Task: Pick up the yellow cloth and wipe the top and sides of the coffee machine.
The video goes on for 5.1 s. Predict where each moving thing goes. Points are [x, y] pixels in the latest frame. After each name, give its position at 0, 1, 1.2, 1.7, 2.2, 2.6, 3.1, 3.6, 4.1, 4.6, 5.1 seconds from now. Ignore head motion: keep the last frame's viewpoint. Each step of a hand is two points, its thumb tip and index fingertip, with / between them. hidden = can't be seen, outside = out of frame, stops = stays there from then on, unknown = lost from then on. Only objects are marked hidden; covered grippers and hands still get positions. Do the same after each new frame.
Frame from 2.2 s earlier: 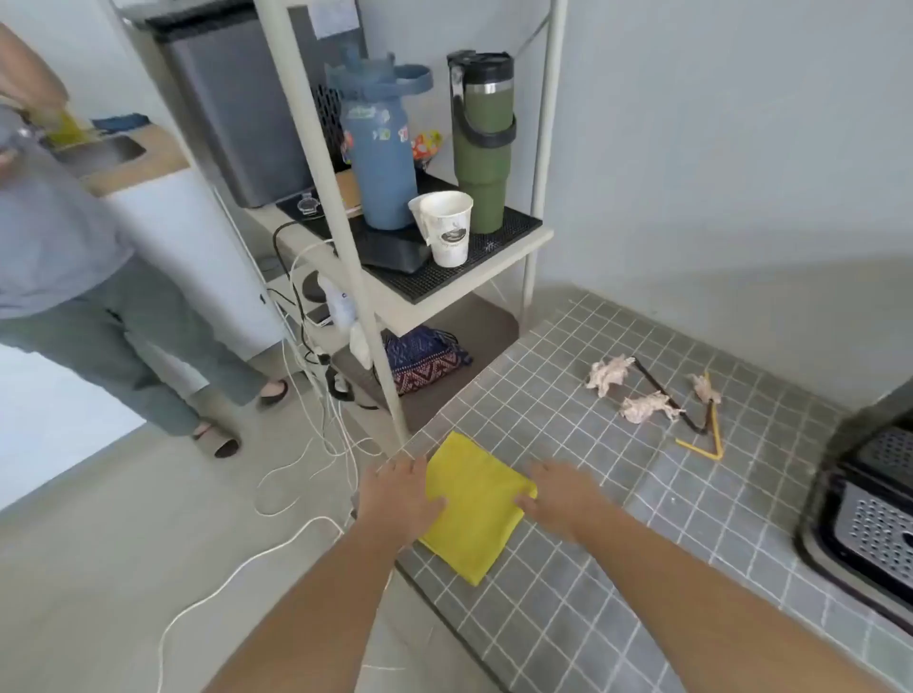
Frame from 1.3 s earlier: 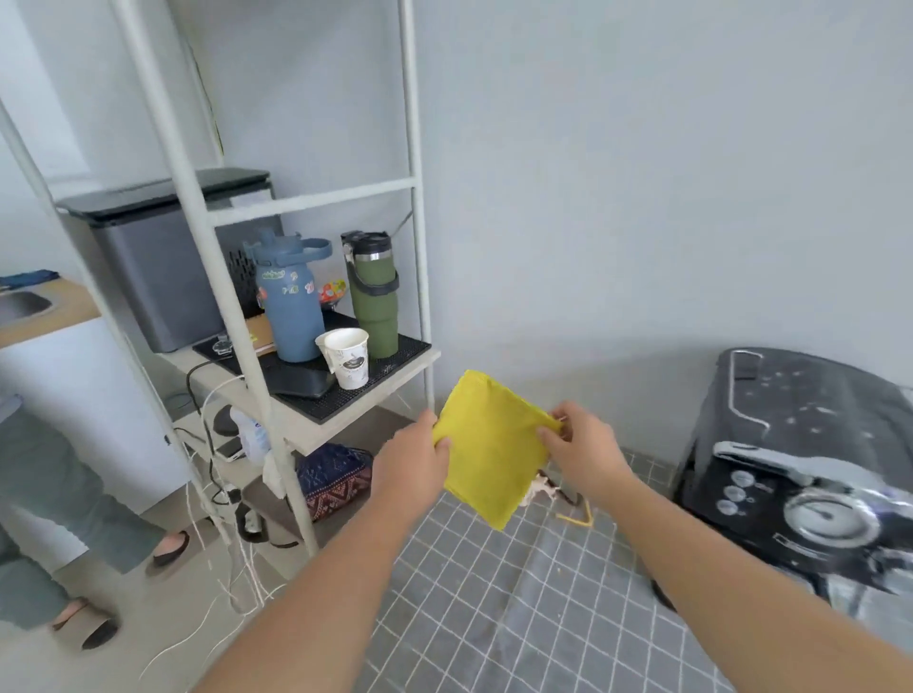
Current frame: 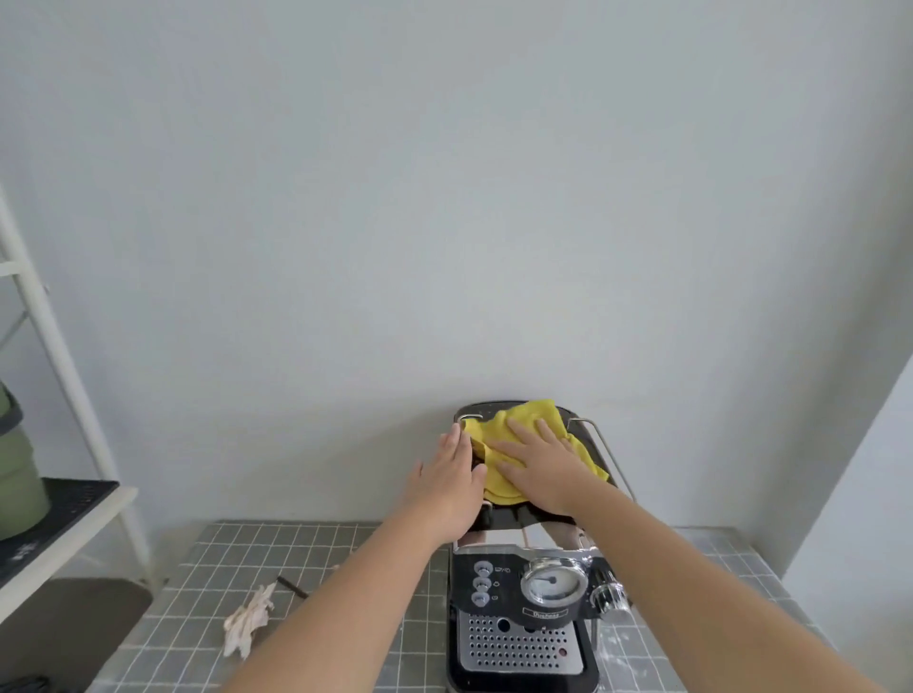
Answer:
yellow cloth: [528, 446] [535, 450] [547, 482] [542, 473] [530, 430] [536, 471] [517, 443] [522, 482] [515, 440] [557, 453] [566, 454]
left hand: [482, 460]/[466, 423] [479, 436]/[460, 412] [473, 438]/[457, 411] [466, 448]/[454, 416] [465, 455]/[451, 424] [467, 452]/[452, 420] [466, 465]/[456, 427] [468, 459]/[455, 430] [461, 469]/[457, 430] stops
right hand: [494, 461]/[485, 435] [482, 448]/[476, 417] [521, 486]/[483, 473] [503, 475]/[494, 427] [503, 428]/[496, 399] [505, 478]/[472, 443] [492, 449]/[462, 425] [505, 498]/[447, 485] [485, 455]/[451, 433] [514, 446]/[540, 418] [526, 434]/[575, 422]

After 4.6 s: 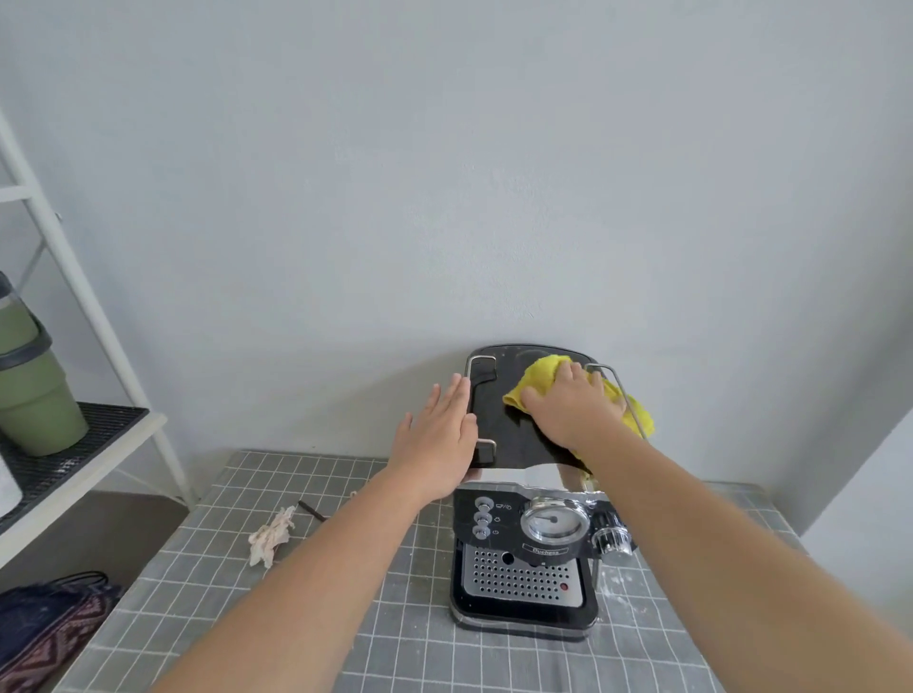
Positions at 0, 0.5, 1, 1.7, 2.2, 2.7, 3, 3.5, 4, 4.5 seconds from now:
yellow cloth: [573, 400] [583, 401] [556, 427] [572, 482] [577, 491] [577, 487] [552, 484] [555, 423] [534, 376] [546, 374]
left hand: [467, 410]/[467, 372] [468, 411]/[468, 371] [472, 397]/[478, 370] [469, 402]/[483, 376] [468, 406]/[483, 385] [466, 407]/[484, 386] [466, 407]/[485, 388] [479, 401]/[482, 372] [481, 391]/[481, 353] [472, 384]/[467, 358]
right hand: [528, 391]/[558, 363] [541, 379]/[595, 370] [525, 431]/[492, 401] [523, 517]/[494, 462] [537, 531]/[517, 481] [563, 508]/[554, 464] [498, 469]/[494, 423] [518, 396]/[539, 370] [511, 365]/[492, 347] [511, 361]/[517, 347]

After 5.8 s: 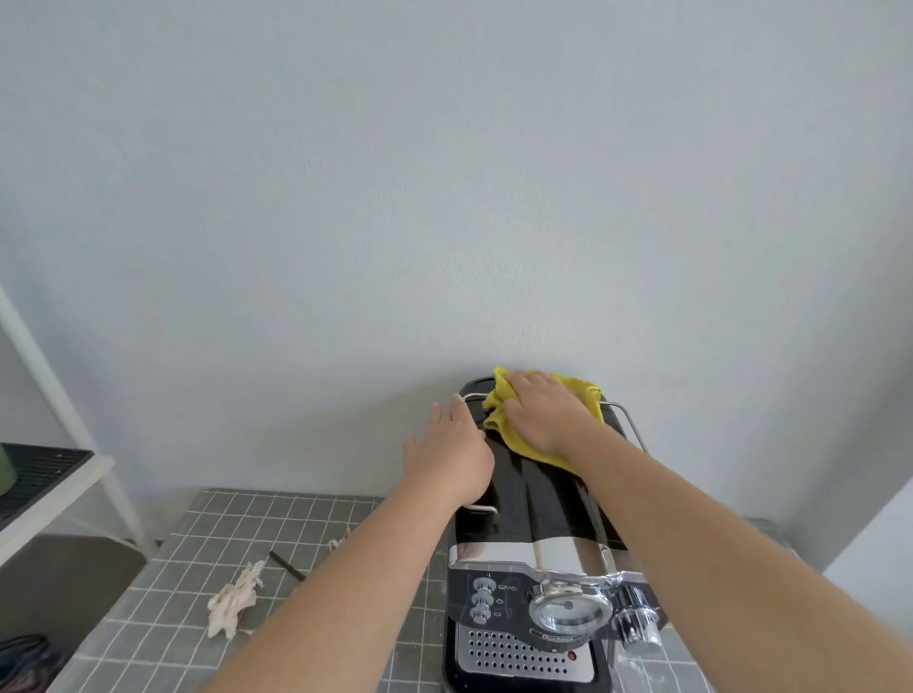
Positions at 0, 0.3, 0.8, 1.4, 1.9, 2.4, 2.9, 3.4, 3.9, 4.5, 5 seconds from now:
yellow cloth: [541, 417] [552, 424] [550, 434] [566, 470] [588, 453] [563, 487] [582, 524] [685, 619] [692, 575] [653, 495] [634, 464]
left hand: [473, 431]/[452, 392] [460, 429]/[453, 391] [472, 430]/[459, 385] [472, 426]/[459, 384] [472, 433]/[454, 390] [473, 430]/[453, 387] [471, 423]/[456, 391] [584, 459]/[565, 418] [585, 457]/[567, 412] [588, 420]/[564, 384] [588, 422]/[563, 384]
right hand: [511, 398]/[508, 375] [521, 404]/[508, 389] [511, 418]/[505, 389] [527, 455]/[534, 400] [543, 419]/[602, 407] [509, 468]/[539, 409] [513, 517]/[511, 465] [686, 616]/[649, 563] [684, 546]/[643, 497] [648, 462]/[617, 426] [625, 431]/[607, 398]

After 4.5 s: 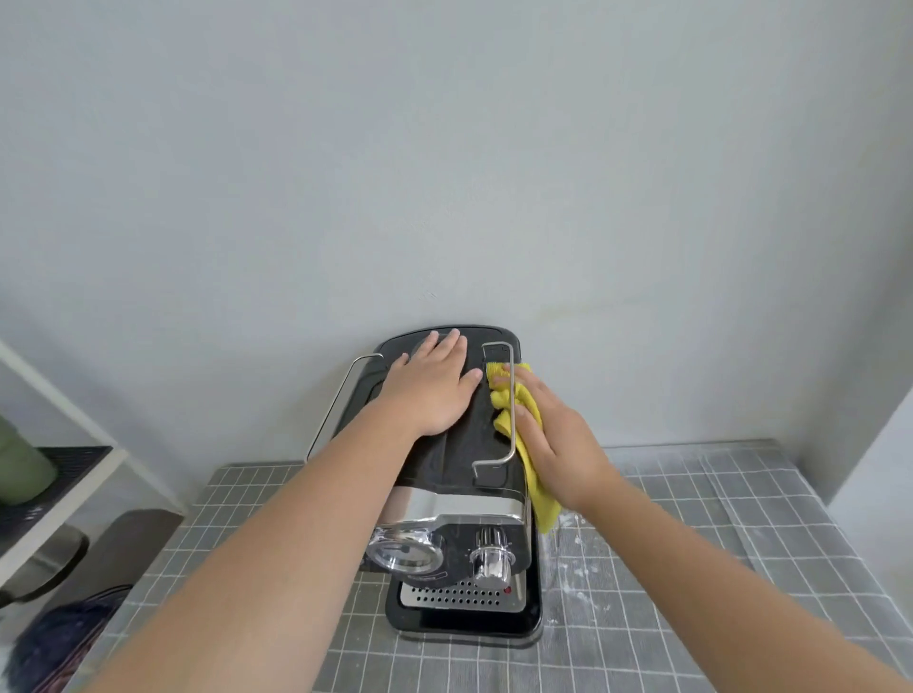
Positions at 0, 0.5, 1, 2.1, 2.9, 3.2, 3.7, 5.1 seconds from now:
yellow cloth: [521, 436] [525, 405] [521, 381] [508, 535] [536, 488] [527, 413] [522, 418] [529, 487]
left hand: [473, 365]/[461, 332] [475, 367]/[461, 332] [475, 368]/[462, 333] [470, 368]/[460, 338] [501, 337]/[506, 329] [504, 333]/[509, 334] [511, 337]/[515, 324] [511, 341]/[513, 328]
right hand: [510, 403]/[486, 369] [508, 371]/[496, 339] [501, 340]/[487, 326] [518, 467]/[533, 417] [537, 456]/[537, 410] [531, 368]/[531, 344] [530, 375]/[528, 350] [536, 438]/[527, 429]

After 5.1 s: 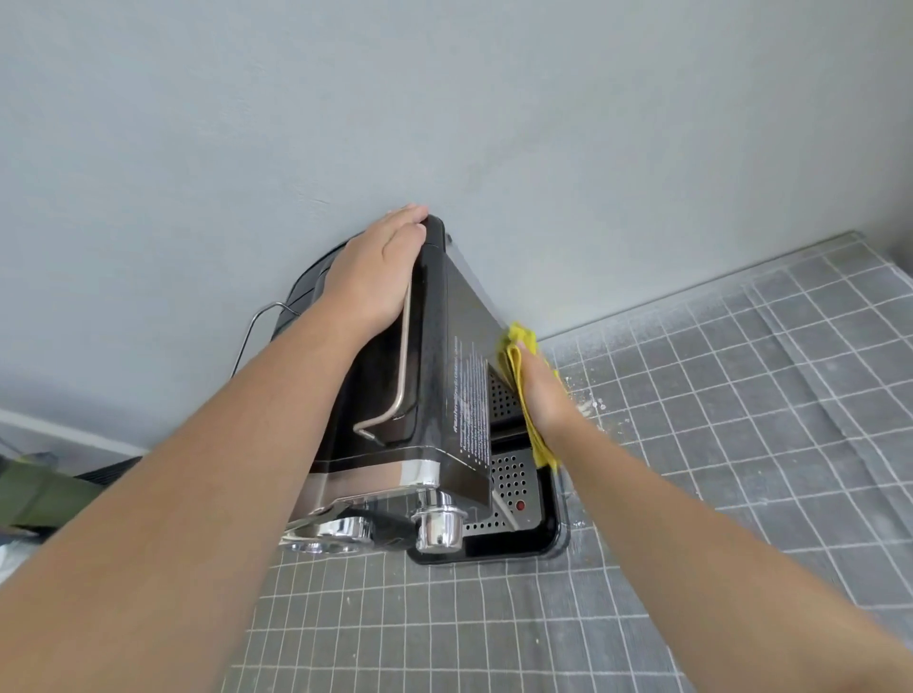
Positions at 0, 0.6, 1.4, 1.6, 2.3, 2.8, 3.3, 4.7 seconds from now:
yellow cloth: [524, 391] [539, 412] [481, 347] [468, 338] [441, 384] [474, 379] [329, 290] [250, 426]
left hand: [419, 230]/[430, 209] [421, 227]/[432, 206] [407, 224]/[427, 225] [409, 225]/[423, 209] [373, 267]/[378, 237] [372, 268]/[379, 239] [250, 281]/[282, 253] [199, 396]/[228, 342]
right hand: [512, 335]/[511, 324] [534, 363]/[528, 349] [461, 289]/[465, 250] [438, 277]/[444, 230] [408, 332]/[417, 260] [445, 307]/[454, 271] [251, 196]/[243, 126] [216, 351]/[202, 325]

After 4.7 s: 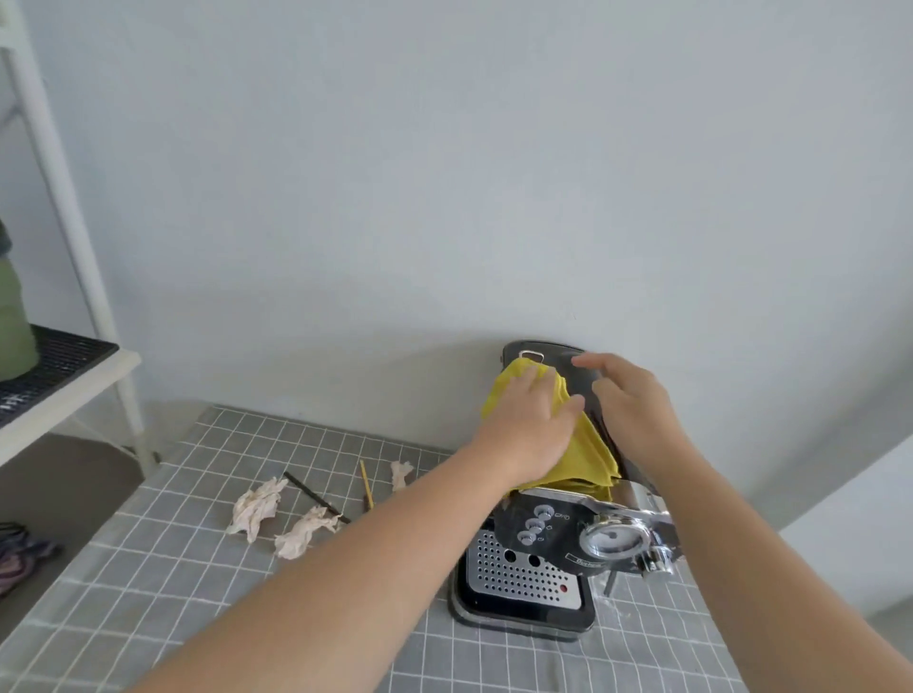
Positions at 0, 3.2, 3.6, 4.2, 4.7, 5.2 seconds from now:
yellow cloth: [552, 432] hidden hidden [487, 445] [492, 405] [484, 419]
right hand: [603, 381]/[572, 354] [521, 383]/[505, 350] [521, 384]/[505, 351] [523, 381]/[510, 350] [523, 381]/[507, 351] [520, 389]/[509, 349]

